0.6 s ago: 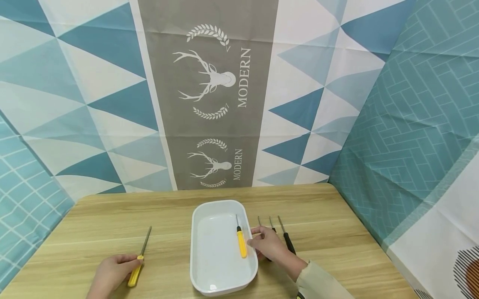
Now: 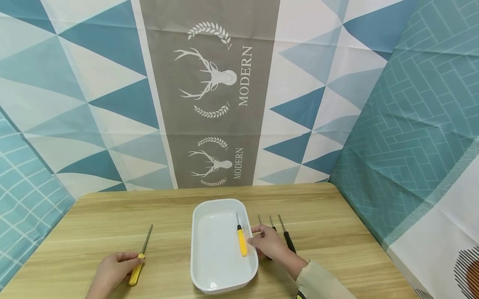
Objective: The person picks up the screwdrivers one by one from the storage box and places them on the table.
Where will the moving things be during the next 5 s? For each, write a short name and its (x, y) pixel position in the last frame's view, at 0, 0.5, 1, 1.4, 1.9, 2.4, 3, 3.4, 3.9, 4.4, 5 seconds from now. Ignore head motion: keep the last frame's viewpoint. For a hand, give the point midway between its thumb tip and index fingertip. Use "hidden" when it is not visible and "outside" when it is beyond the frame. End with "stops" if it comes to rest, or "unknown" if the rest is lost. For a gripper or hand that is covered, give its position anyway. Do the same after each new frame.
left hand: (136, 261) (133, 260) (129, 252) (136, 245) (153, 241) (167, 237) (174, 234) (181, 232) (189, 232) (195, 233) (205, 231)

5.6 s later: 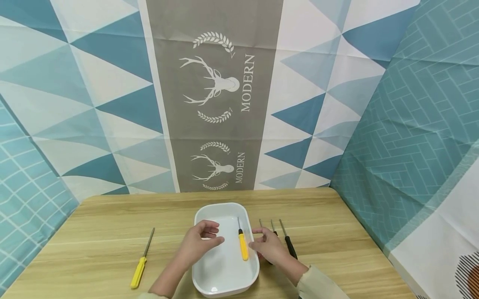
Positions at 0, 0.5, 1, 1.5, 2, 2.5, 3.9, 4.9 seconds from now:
left hand: (217, 235) (225, 236) (232, 237) (234, 237) (234, 237) (235, 239) (239, 242) (241, 244)

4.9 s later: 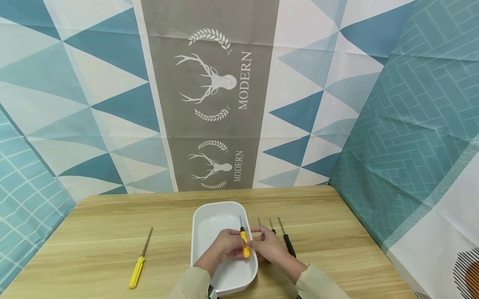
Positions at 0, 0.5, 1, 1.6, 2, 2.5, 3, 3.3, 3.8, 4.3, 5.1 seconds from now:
short orange-yellow screwdriver with black collar: (244, 238) (241, 235) (239, 233) (237, 233) (233, 233) (228, 235) (222, 235) (215, 235) (211, 234) (205, 233) (192, 234)
left hand: (240, 243) (237, 240) (235, 238) (232, 237) (228, 237) (223, 240) (216, 240) (209, 239) (205, 238) (199, 237) (186, 236)

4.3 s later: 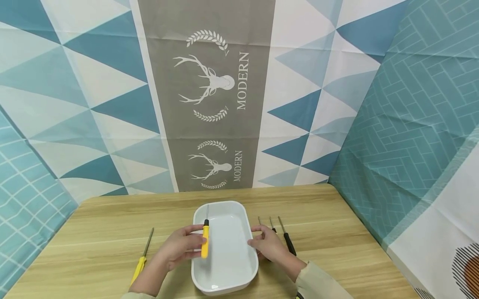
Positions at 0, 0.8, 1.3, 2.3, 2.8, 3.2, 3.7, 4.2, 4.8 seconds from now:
short orange-yellow screwdriver with black collar: (206, 233) (193, 233) (185, 234) (147, 247) (134, 253) (132, 254) (124, 255) (119, 258) (118, 262)
left hand: (199, 237) (186, 236) (178, 239) (138, 252) (125, 259) (122, 259) (114, 260) (111, 263) (110, 267)

